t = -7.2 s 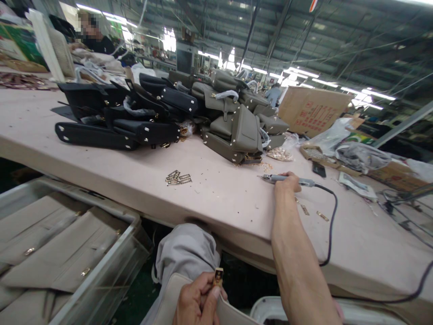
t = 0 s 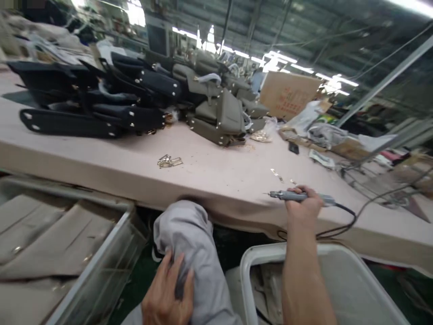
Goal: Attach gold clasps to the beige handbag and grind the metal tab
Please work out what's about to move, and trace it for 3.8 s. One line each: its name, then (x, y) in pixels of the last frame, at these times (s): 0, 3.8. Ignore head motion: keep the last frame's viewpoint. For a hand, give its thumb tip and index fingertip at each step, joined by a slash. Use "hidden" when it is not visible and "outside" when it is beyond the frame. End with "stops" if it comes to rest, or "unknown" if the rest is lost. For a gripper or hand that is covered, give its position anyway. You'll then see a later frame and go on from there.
gray corded rotary tool: (301, 197) (289, 193)
left hand: (181, 270)/(176, 255) outside
right hand: (306, 183)/(309, 189) (246, 258)/(239, 259)

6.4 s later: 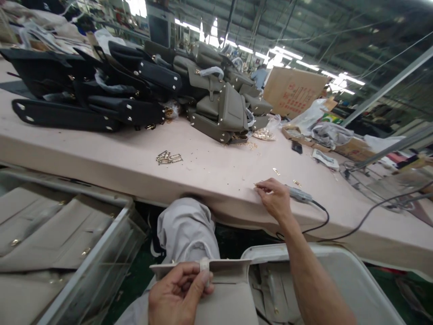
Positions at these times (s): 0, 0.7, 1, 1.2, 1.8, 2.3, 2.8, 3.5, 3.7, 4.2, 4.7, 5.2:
beige handbag: (220, 298) outside outside outside outside outside outside outside outside outside outside outside
gold clasp plate: (256, 187) (239, 203) (212, 261) (200, 276) (199, 286) (197, 290) (199, 281) (199, 278) (200, 279) (204, 267) (211, 261) (210, 257)
left hand: (213, 270)/(206, 272) (207, 267)/(208, 266) (206, 273)/(210, 265) (206, 277)/(212, 266) (204, 286)/(211, 275) (204, 290)/(211, 284) (209, 280)/(208, 274) (210, 280)/(212, 276) (209, 280)/(209, 285) (207, 273)/(211, 257) (212, 261)/(215, 252) (213, 258)/(214, 252)
right hand: (258, 187)/(257, 186) (240, 209)/(237, 205) (216, 256)/(212, 249) (206, 268)/(203, 268) (202, 273)/(191, 273) (200, 276)/(187, 276) (202, 273)/(194, 277) (211, 290)/(195, 287) (214, 285)/(197, 284) (208, 267)/(202, 275) (212, 256)/(210, 254) (214, 246)/(212, 256)

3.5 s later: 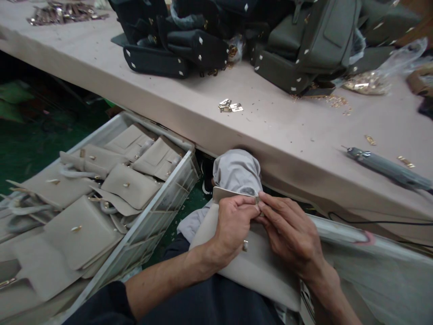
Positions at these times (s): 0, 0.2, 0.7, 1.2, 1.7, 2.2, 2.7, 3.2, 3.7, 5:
beige handbag: (250, 257) (250, 257) (253, 260) (254, 261) (252, 261) (252, 261) (251, 261) (251, 259) (250, 258) (217, 200)
gold clasp plate: (258, 203) (259, 204) (264, 197) (267, 197) (267, 194) (266, 195) (265, 194) (265, 194) (267, 186) (251, 180)
left hand: (270, 207)/(269, 206) (271, 205)/(268, 210) (266, 201)/(269, 194) (270, 196)/(272, 192) (271, 195)/(271, 193) (270, 198)/(267, 190) (273, 201)/(265, 189) (267, 198)/(264, 191) (266, 194)/(260, 188) (255, 175)/(260, 186)
right hand: (265, 216)/(255, 206) (269, 214)/(257, 205) (269, 197)/(262, 201) (270, 193)/(266, 193) (276, 185)/(267, 195) (268, 186)/(268, 191) (268, 184)/(268, 190) (268, 183)/(268, 188) (263, 190)/(265, 184) (251, 171)/(253, 182)

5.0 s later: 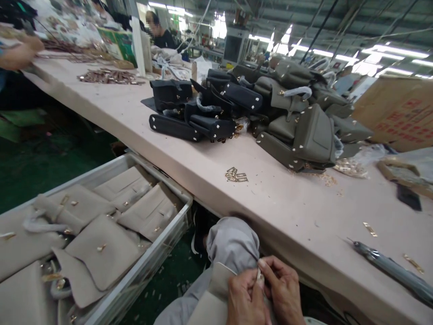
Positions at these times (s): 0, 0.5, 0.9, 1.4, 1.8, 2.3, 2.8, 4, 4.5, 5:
beige handbag: (218, 305) (204, 283) outside outside (229, 324) (253, 307) outside outside stops
gold clasp plate: (260, 275) (238, 247) (237, 240) (236, 243) (236, 243) (243, 240) (256, 250) (249, 255) stops
gold clasp backing frame: hidden hidden (241, 177) (241, 179) (240, 177) (262, 189) (278, 242) (254, 255) stops
left hand: (266, 274)/(271, 287) (242, 246)/(247, 251) (240, 241)/(245, 251) (240, 242)/(244, 250) (241, 243)/(245, 252) (254, 245)/(244, 242) (258, 251)/(256, 256) (254, 256)/(259, 249) (255, 262)/(260, 254) (255, 262)/(261, 258)
right hand: (260, 262)/(260, 273) (238, 232)/(238, 246) (255, 196)/(257, 196) (239, 181)/(248, 174) (241, 180)/(244, 172) (261, 193)/(255, 188) (266, 244)/(267, 227) (256, 247)/(253, 245) stops

